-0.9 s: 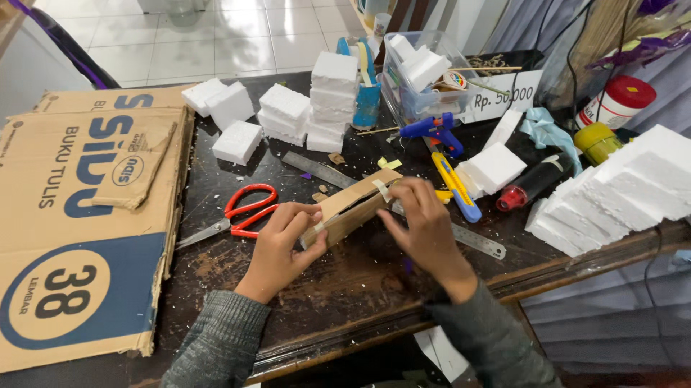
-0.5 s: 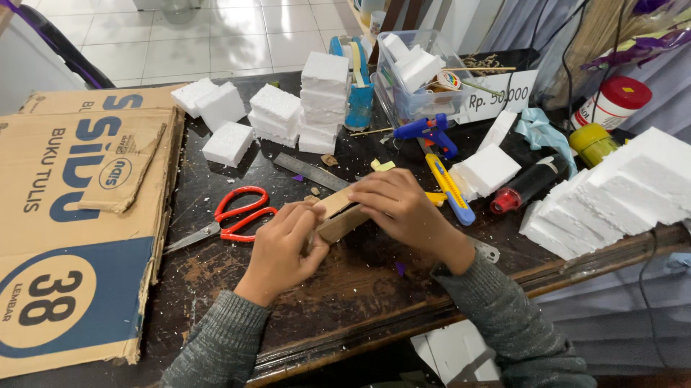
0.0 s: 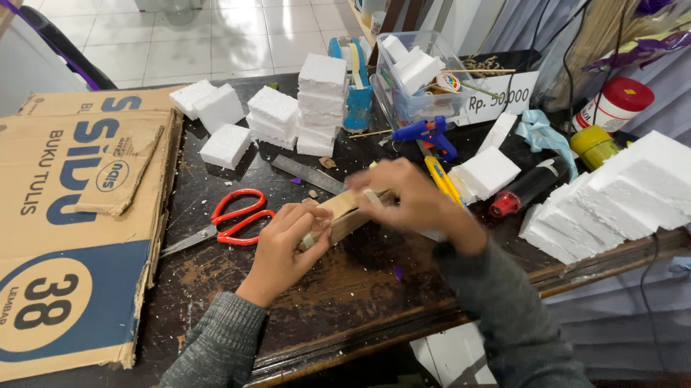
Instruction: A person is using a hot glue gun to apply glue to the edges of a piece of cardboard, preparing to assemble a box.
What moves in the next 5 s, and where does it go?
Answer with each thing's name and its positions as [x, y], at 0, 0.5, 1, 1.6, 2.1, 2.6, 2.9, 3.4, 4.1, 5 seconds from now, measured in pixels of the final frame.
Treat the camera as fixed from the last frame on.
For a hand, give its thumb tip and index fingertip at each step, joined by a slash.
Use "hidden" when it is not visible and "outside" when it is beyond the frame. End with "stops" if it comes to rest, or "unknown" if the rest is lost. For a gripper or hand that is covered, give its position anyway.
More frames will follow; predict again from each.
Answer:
strip of masking tape: hidden hidden hidden [359, 90] [362, 96] [369, 110] [357, 111] [341, 219] stops
left hand: [328, 228]/[323, 232] [330, 229]/[320, 235] [328, 227]/[318, 233] [326, 226]/[316, 232] [325, 228]/[316, 233] [326, 230]/[313, 234] [324, 229]/[314, 234] [326, 232]/[313, 240] [328, 233]/[317, 238] [345, 222]/[331, 215]
right hand: [356, 198]/[346, 189] [369, 86]/[371, 89] [360, 75]/[367, 77] [361, 103]/[370, 98] [366, 111]/[369, 110] [380, 114]/[379, 117] [366, 125]/[368, 127] [339, 212]/[347, 227] [341, 219]/[345, 235] [344, 231]/[355, 231]

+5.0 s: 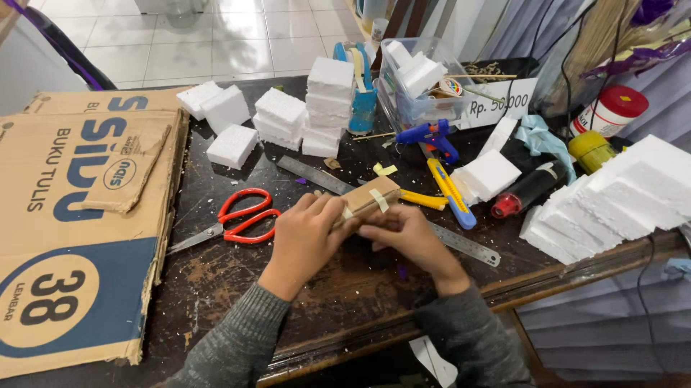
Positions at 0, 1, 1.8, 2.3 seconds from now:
left hand: [352, 219]/[338, 212] [365, 212]/[357, 204] [369, 200]/[362, 202] [375, 204]/[361, 201]
right hand: [351, 227]/[360, 228] [384, 197]/[387, 211] [376, 200]/[373, 210] [381, 202]/[404, 207]

